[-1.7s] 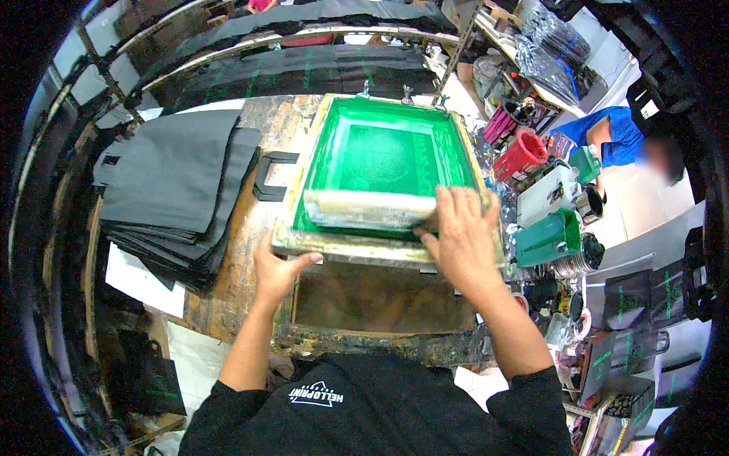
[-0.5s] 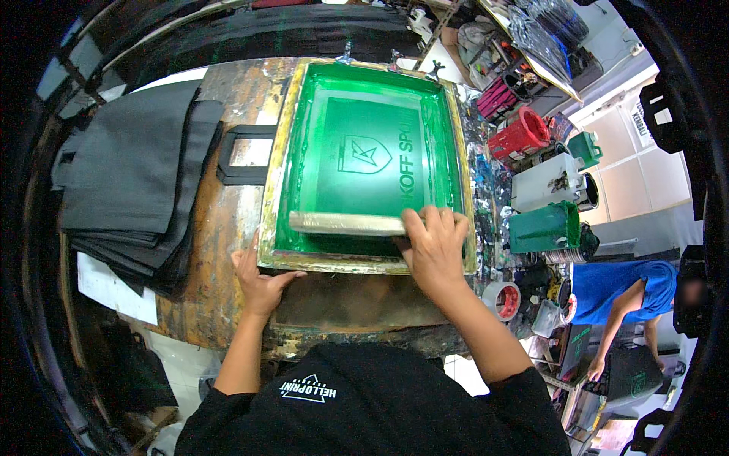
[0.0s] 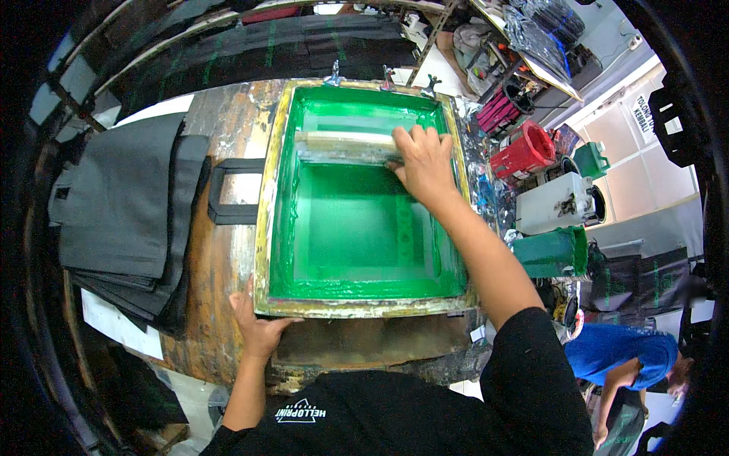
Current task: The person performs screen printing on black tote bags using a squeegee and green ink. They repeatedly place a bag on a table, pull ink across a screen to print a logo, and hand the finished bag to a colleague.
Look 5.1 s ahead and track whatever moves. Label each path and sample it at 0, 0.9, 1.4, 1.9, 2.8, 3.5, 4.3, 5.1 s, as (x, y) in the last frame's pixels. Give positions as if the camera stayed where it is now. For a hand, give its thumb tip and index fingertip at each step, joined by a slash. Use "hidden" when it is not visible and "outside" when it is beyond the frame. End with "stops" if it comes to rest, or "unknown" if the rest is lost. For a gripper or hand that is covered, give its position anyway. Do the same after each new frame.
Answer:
wooden squeegee: (367, 146) (364, 88) (361, 99) (368, 98) (364, 173) (366, 273) (366, 295) (392, 240)
green-inked printing screen frame: (364, 194) (362, 194) (366, 199) (366, 199) (366, 199) (366, 199) (367, 199) (381, 173)
left hand: (301, 318)/(253, 275) (296, 317)/(260, 284) (330, 127)/(306, 87) (355, 105)/(318, 90) (348, 182)/(305, 162) (347, 284)/(304, 274) (296, 312)/(255, 272) (262, 265)/(210, 230)
right hand: (396, 165)/(398, 139) (388, 108)/(390, 77) (393, 105)/(386, 85) (404, 118)/(410, 93) (413, 185)/(413, 160) (420, 281)/(421, 262) (409, 314)/(407, 291) (443, 252)/(473, 211)

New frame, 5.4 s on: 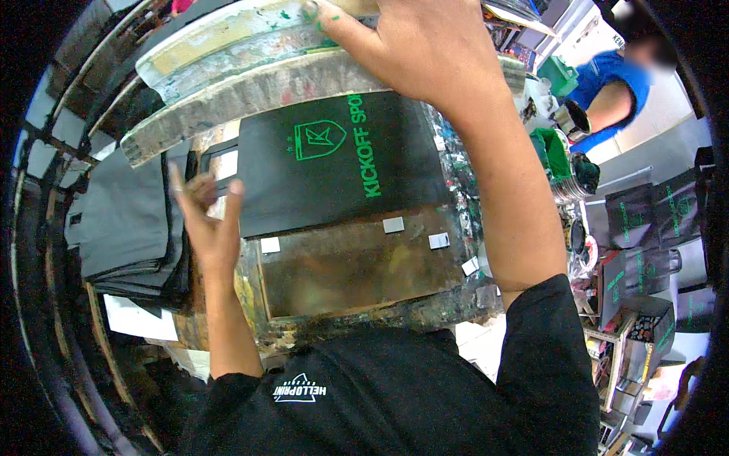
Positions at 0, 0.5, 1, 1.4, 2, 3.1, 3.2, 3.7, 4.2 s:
wooden squeegee: (279, 40) outside outside outside outside (259, 2) outside outside (280, 5)
green-inked printing screen frame: (313, 80) (289, 36) (288, 43) (283, 51) (302, 35) (274, 50) (274, 48) (277, 47) (300, 51)
black tote bag: (339, 160) (336, 144) (261, 124) (81, 176) hidden hidden hidden hidden hidden
black tote bag: (123, 214) (123, 214) (123, 214) (123, 214) (123, 214) (125, 210) (125, 210) (125, 202) (291, 151)
left hand: (229, 190)/(175, 172) (261, 227)/(233, 210) (158, 182)/(151, 158) (85, 187)/(84, 178) (163, 249)/(138, 234) (156, 255)/(139, 245) (155, 252)/(140, 243) (161, 219)/(159, 209) (381, 229)/(355, 179)

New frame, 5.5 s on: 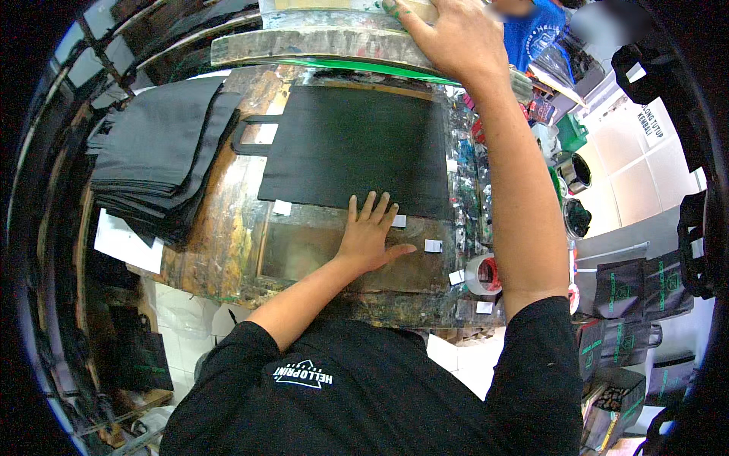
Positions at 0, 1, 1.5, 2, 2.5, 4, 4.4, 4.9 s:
wooden squeegee: (359, 14) (356, 121) (358, 173) (353, 191) (356, 139) (368, 77) (364, 84) (357, 122)
green-inked printing screen frame: (364, 49) (360, 100) (360, 140) (359, 142) (360, 153) (359, 143) stops
black tote bag: (359, 148) (251, 129) stops
left hand: (410, 249)/(393, 204) (279, 165)/(257, 135) (298, 233)/(262, 192) (295, 238)/(256, 198) (290, 248)/(254, 207) (354, 76)/(330, 66) (352, 83)/(327, 73) (342, 125)/(314, 115)
right hand: (393, 1)/(440, 9) (390, 138)/(414, 106) (381, 195)/(380, 160) (378, 213)/(378, 181) (376, 153)/(375, 130) (396, 93)/(401, 72) (394, 97)/(400, 75) (397, 140)/(397, 116)

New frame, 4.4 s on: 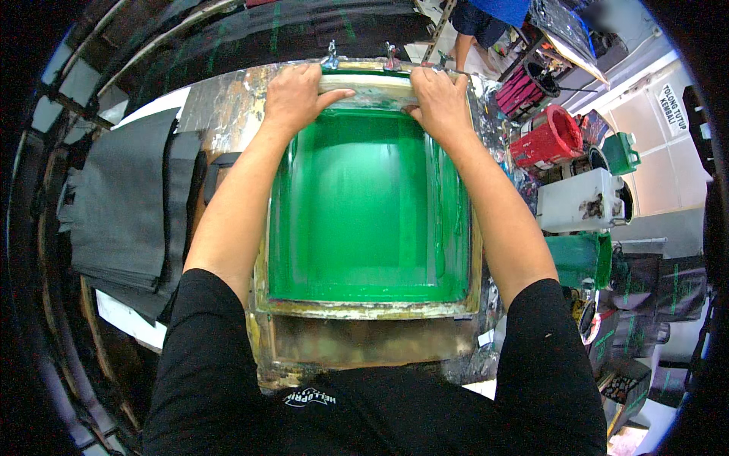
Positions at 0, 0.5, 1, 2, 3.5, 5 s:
wooden squeegee: (367, 91) (364, 158) (365, 250) (364, 290) outside outside
green-inked printing screen frame: (367, 192) (367, 192) (367, 192) (368, 184) (344, 56) (351, 72)
black tote bag: (216, 173) (216, 173) (216, 173) (216, 173) (365, 176) (187, 142)
left hand: (350, 93)/(313, 80) (343, 165)/(303, 155) (342, 259)/(301, 251) (296, 307)/(261, 278) (279, 252)/(250, 232) (107, 166)/(86, 168)
right hand: (409, 104)/(416, 77) (418, 173)/(419, 145) (428, 251)/(426, 243) (410, 312)/(405, 289) outside outside

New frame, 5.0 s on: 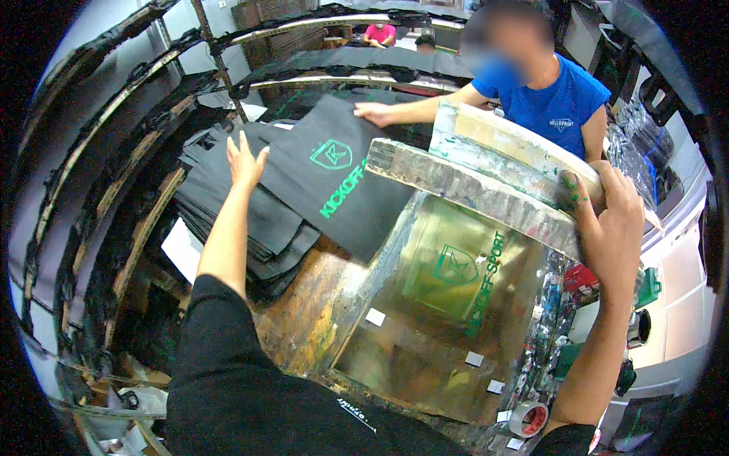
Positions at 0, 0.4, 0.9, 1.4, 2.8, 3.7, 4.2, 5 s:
wooden squeegee: (518, 154) (517, 144) (516, 152) (525, 154) (446, 330) (442, 321) (454, 283) (488, 204)
green-inked printing screen frame: (496, 192) (495, 179) (492, 183) (495, 184) (464, 262) (460, 265) (462, 268) (459, 273)
black tote bag: (233, 199) (262, 187) (265, 184) (382, 239) (362, 223) stops
left hand: (264, 148)/(244, 135) (278, 243)/(265, 211) (271, 235)/(270, 221) (425, 327)/(430, 296) (370, 333)/(351, 293) (376, 339)/(355, 291) (372, 344)/(353, 294) (370, 340)/(350, 295)
right hand: (575, 179)/(595, 174) (579, 180)/(595, 172) (570, 178)/(589, 170) (569, 173)/(591, 150) (471, 340)/(477, 310) (459, 344)/(466, 315) (472, 295)/(469, 285) (494, 220)/(505, 196)

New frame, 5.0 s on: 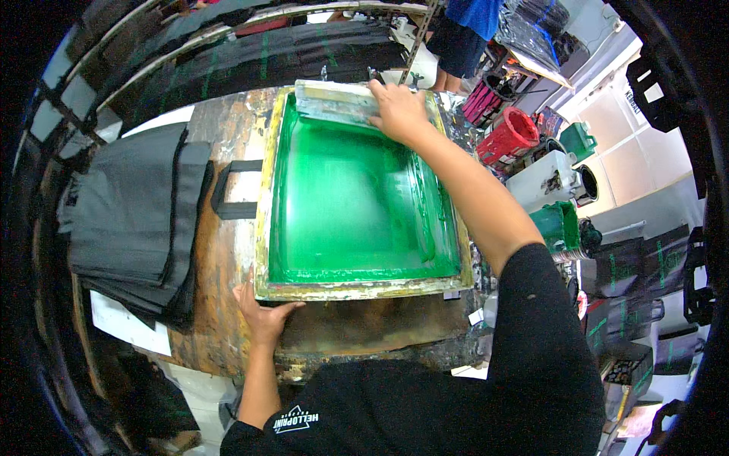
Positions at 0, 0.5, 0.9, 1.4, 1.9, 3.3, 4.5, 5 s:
wooden squeegee: (359, 105) (373, 263) (371, 176) (352, 100) (360, 95) (355, 190) (361, 276) (361, 187)
green-inked printing screen frame: (359, 188) (357, 185) (359, 190) (357, 194) (359, 189) (359, 189) (359, 186) (361, 141)
left hand: (300, 302)/(256, 268) (297, 300)/(252, 267) (297, 304)/(259, 277) (301, 309)/(256, 276) (292, 226)/(260, 174) (336, 195)/(301, 188) (298, 303)/(253, 266) (252, 246)/(201, 218)
right hand: (372, 118)/(375, 89) (402, 278)/(396, 252) (392, 186)/(389, 163) (373, 110)/(362, 81) (381, 98)/(373, 85) (401, 202)/(401, 176) (406, 289)/(395, 267) (397, 210)/(435, 161)

